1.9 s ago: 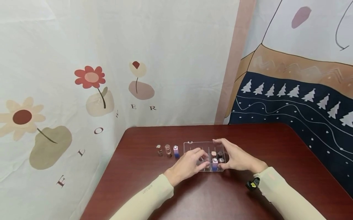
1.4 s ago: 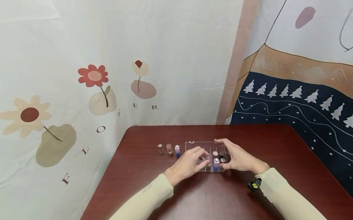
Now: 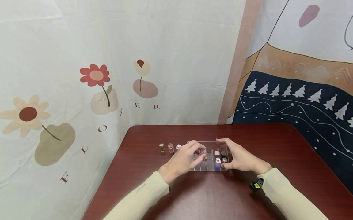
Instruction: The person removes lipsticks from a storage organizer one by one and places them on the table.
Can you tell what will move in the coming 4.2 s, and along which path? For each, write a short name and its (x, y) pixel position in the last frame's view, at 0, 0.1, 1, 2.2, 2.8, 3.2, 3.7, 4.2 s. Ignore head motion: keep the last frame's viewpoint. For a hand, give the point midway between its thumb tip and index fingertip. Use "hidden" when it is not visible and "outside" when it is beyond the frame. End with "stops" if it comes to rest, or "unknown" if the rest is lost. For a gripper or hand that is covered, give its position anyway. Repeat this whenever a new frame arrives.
clear-capped rose-gold lipstick: (204, 155) (204, 155) (187, 146) (168, 138) (156, 138) (152, 139) (154, 146) (153, 149)
left hand: (200, 154) (200, 153) (183, 145) (160, 136) (149, 135) (146, 138) (148, 144) (148, 147)

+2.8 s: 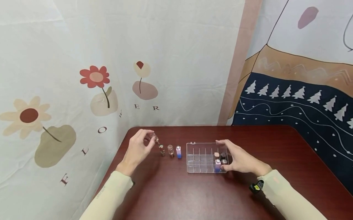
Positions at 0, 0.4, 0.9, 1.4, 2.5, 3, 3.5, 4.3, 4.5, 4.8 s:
clear-capped rose-gold lipstick: (156, 139) (152, 141) (154, 148) (153, 150) hidden hidden hidden (153, 149) stops
left hand: (148, 136) (145, 139) (148, 145) (148, 148) (151, 142) (157, 142) (168, 144) (186, 149) (191, 150) (199, 154)

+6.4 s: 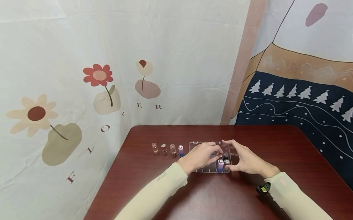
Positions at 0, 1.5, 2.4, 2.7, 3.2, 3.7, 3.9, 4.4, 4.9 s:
brown lipstick with round gold top: (220, 156) (217, 154) (201, 153) (194, 153) (184, 152) (179, 154) (179, 156) (180, 157) (180, 159)
left hand: (216, 157) (213, 152) (196, 151) (189, 152) (177, 151) (173, 154) (173, 155) (173, 157) (174, 158)

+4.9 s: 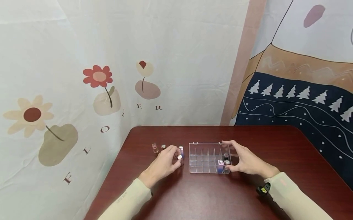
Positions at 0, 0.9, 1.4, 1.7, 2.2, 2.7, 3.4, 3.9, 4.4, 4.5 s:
left hand: (174, 159) (180, 154) (196, 156) (206, 158) (214, 161) (217, 163) (217, 163) (218, 163) stops

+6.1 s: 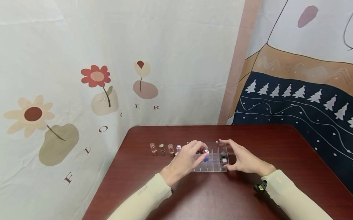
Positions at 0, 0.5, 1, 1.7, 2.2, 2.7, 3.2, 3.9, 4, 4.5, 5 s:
pink and blue square lipstick: (206, 156) (199, 155) (190, 155) (183, 156) (177, 157) (173, 158) stops
left hand: (203, 153) (195, 153) (186, 152) (177, 152) (172, 153) (168, 155) stops

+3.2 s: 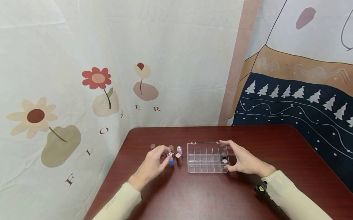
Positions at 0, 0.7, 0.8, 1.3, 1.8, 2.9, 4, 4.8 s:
left hand: (165, 156) (166, 157) (166, 157) (166, 157) (166, 155) (181, 153) (205, 155) (216, 154)

